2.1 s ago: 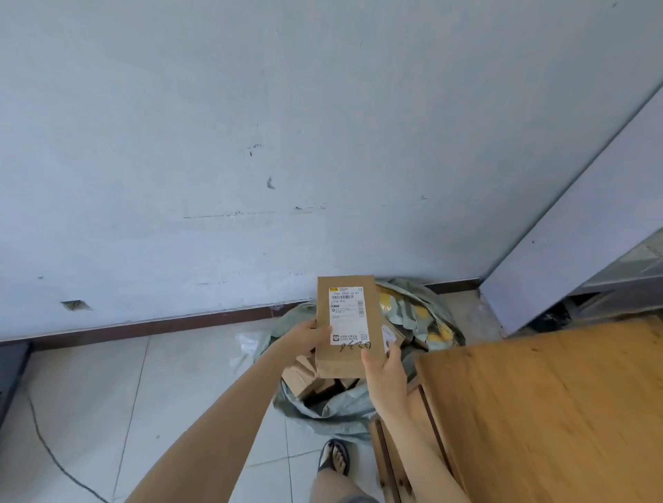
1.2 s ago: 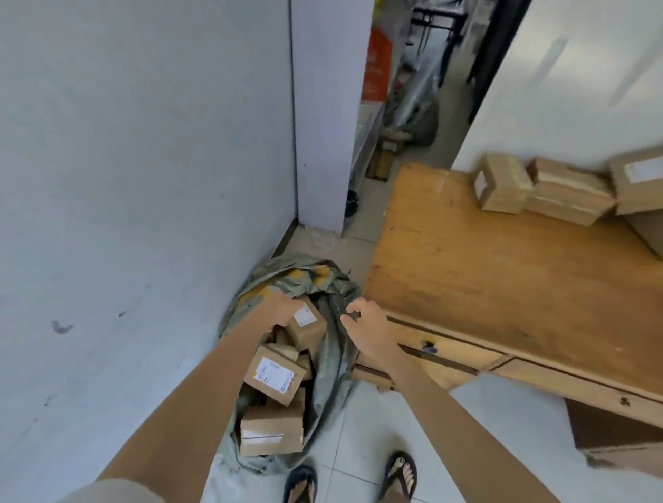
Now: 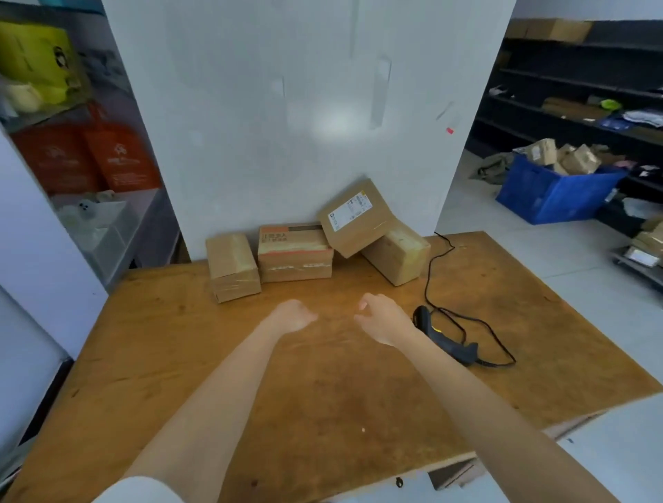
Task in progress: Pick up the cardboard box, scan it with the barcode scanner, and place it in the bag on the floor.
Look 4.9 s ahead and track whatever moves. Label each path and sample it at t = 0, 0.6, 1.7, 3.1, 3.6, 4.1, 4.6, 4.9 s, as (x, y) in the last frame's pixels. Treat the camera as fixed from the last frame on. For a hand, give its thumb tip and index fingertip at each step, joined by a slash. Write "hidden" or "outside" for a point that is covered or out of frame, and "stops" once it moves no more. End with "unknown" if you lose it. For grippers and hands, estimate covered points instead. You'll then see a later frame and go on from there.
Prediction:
plain cardboard box with white label: (356, 218) (350, 226) (369, 280) (341, 314) (351, 318) (352, 320) (342, 330) (330, 335)
black corded barcode scanner: (443, 338) (443, 338) (443, 338) (427, 328) (434, 338) (433, 342) (435, 355) (436, 353)
left hand: (317, 313)/(305, 315) (344, 239)/(333, 238) (360, 262)/(358, 273) (341, 313)/(317, 311) (350, 320)/(322, 314) (350, 324)/(323, 316) (333, 334)/(312, 329) (317, 339)/(303, 336)
right hand: (355, 312)/(358, 307) (390, 207)/(401, 204) (399, 220)/(395, 234) (420, 338)/(417, 348) (425, 344)/(419, 352) (419, 350)/(416, 348) (421, 369)/(438, 352) (394, 342)/(396, 326)

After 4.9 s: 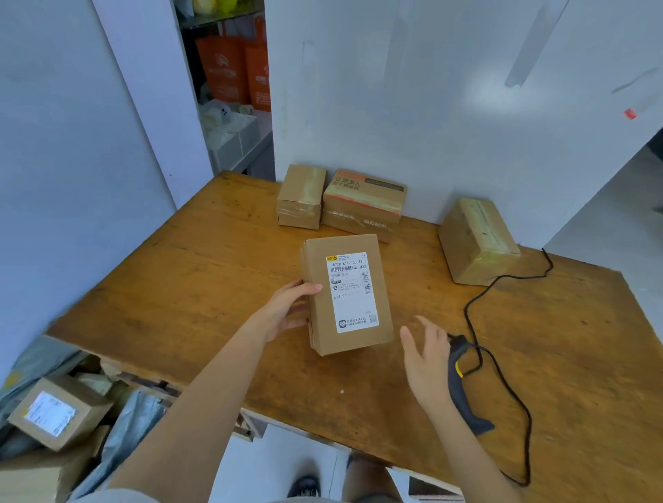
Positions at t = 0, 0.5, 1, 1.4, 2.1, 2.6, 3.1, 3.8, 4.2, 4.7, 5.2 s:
plain cardboard box with white label: (347, 294) (193, 291) outside outside hidden hidden hidden hidden hidden hidden hidden
cardboard box with yellowish tape: (478, 241) (478, 241) (478, 241) (478, 241) (478, 241) (478, 241) (478, 241) (455, 251) (392, 268) (353, 279) (353, 275)
black corded barcode scanner: (461, 386) (461, 386) (461, 386) (461, 386) (461, 386) (461, 386) (461, 386) (461, 386) (461, 386) (458, 374) (457, 367)
left hand: (322, 286)/(318, 281) (143, 291)/(156, 306) outside outside (37, 239)/(45, 249) (272, 251)/(276, 260) (396, 278)/(395, 284) (411, 295)/(399, 296) (395, 230)/(371, 253) (376, 256)/(345, 270) (383, 257)/(346, 265)
right hand: (404, 329)/(418, 317) (227, 299)/(230, 281) outside outside/(18, 271) (89, 232)/(99, 233) (324, 240)/(330, 240) (456, 260)/(465, 259) (467, 250)/(514, 233) (461, 305)/(455, 269) (441, 373)/(474, 328) (449, 374)/(456, 367)

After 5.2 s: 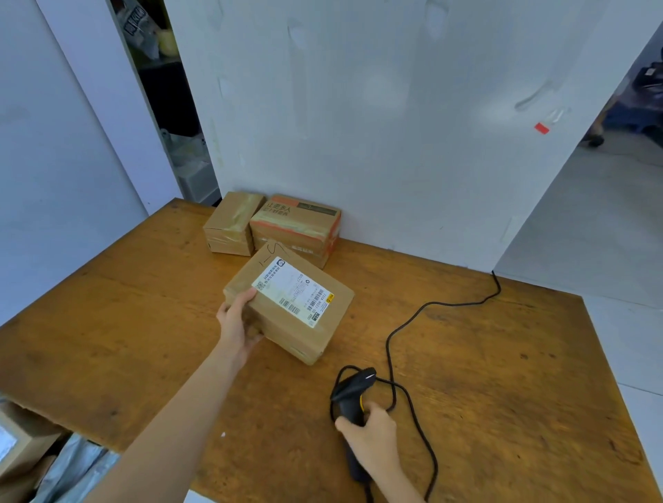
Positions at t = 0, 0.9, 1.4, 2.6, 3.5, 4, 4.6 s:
cardboard box with yellowish tape: (290, 302) (328, 301) (327, 303) (283, 325) outside outside (48, 414)
black corded barcode scanner: (352, 410) (388, 391) (386, 393) hidden hidden hidden hidden
left hand: (258, 290)/(242, 295) (293, 272)/(293, 271) (296, 275)/(291, 272) (225, 300)/(236, 311) outside outside outside
right hand: (334, 418)/(349, 410) (381, 404)/(375, 394) (376, 409)/(371, 389) (343, 333)/(341, 316) outside outside (3, 414)/(30, 400)

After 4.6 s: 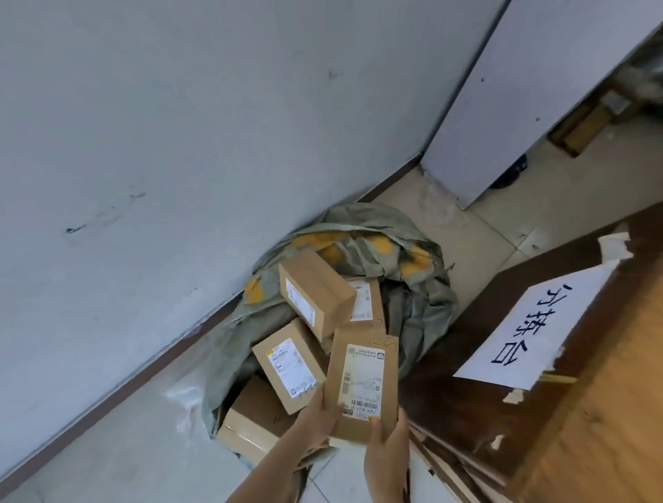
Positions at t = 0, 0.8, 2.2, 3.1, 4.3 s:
cardboard box with yellowish tape: (362, 385) (351, 384) (351, 404) stops
left hand: (340, 400)/(329, 381) (328, 406)/(324, 385) (416, 394)/(427, 419) unknown
right hand: (375, 420)/(393, 403) (364, 407)/(376, 393) outside/(415, 476) unknown

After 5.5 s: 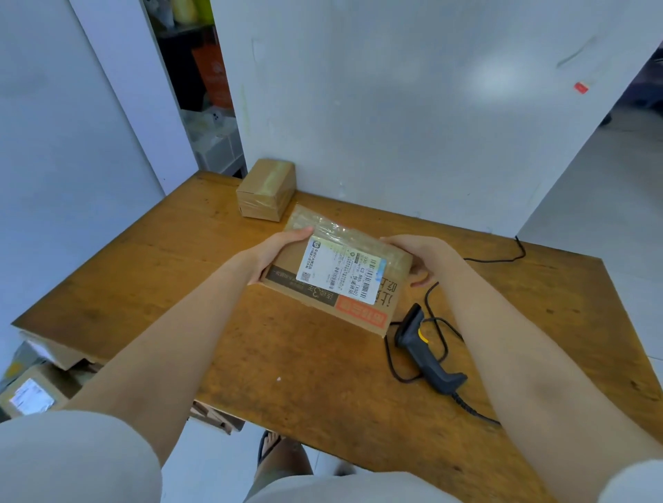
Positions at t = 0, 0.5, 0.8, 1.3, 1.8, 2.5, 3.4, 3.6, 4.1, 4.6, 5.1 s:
cardboard box with orange and black print: (338, 270) (344, 244) (350, 264) (350, 288) (351, 276) (363, 269) (335, 284) (311, 286) (133, 299) outside outside
black corded barcode scanner: (423, 354) (423, 354) (423, 354) (423, 354) (422, 324) (417, 306) (417, 339) (408, 340) (393, 339) stops
left hand: (317, 232)/(312, 256) (311, 241)/(305, 264) (304, 260)/(310, 289) (336, 310)/(326, 294) (345, 298)/(332, 286) (364, 303)/(343, 279) (328, 307)/(308, 288) (302, 307)/(282, 293) (117, 328)/(134, 315) outside outside
right hand: (378, 240)/(388, 263) (380, 212)/(389, 215) (384, 218)/(383, 217) (425, 268)/(419, 266) (407, 331)/(423, 325) (402, 319)/(399, 311) (400, 347)/(425, 337) (392, 353)/(422, 331) (164, 315)/(176, 288) outside outside

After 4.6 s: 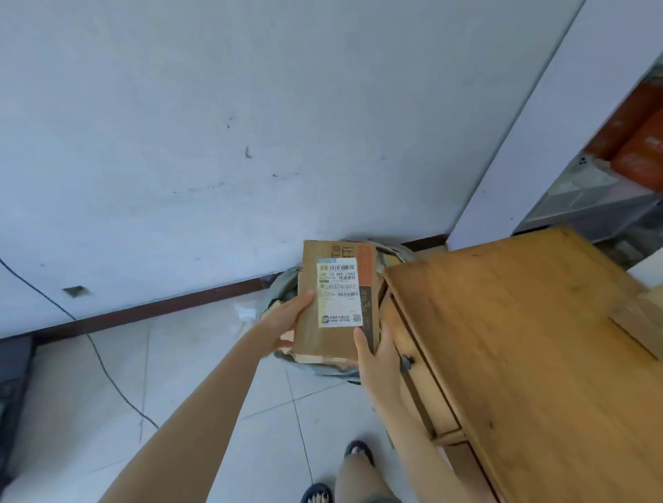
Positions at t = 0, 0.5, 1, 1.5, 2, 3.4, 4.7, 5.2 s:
cardboard box with orange and black print: (337, 301) (332, 273) (347, 286) (346, 302) (342, 302) (328, 291) hidden hidden
small taped cardboard box: (641, 319) (641, 319) (641, 319) (641, 319) (641, 319) (641, 319) outside outside
left hand: (314, 291)/(318, 302) (316, 260)/(313, 261) (330, 269)/(328, 266) (331, 288)/(331, 286) (327, 290)/(324, 288) (441, 257)/(429, 267) (626, 311)/(657, 302) outside
right hand: (355, 328)/(363, 314) (345, 280)/(352, 279) (351, 287)/(361, 294) (347, 301)/(354, 304) (345, 299)/(352, 302) (506, 299)/(515, 313) outside outside

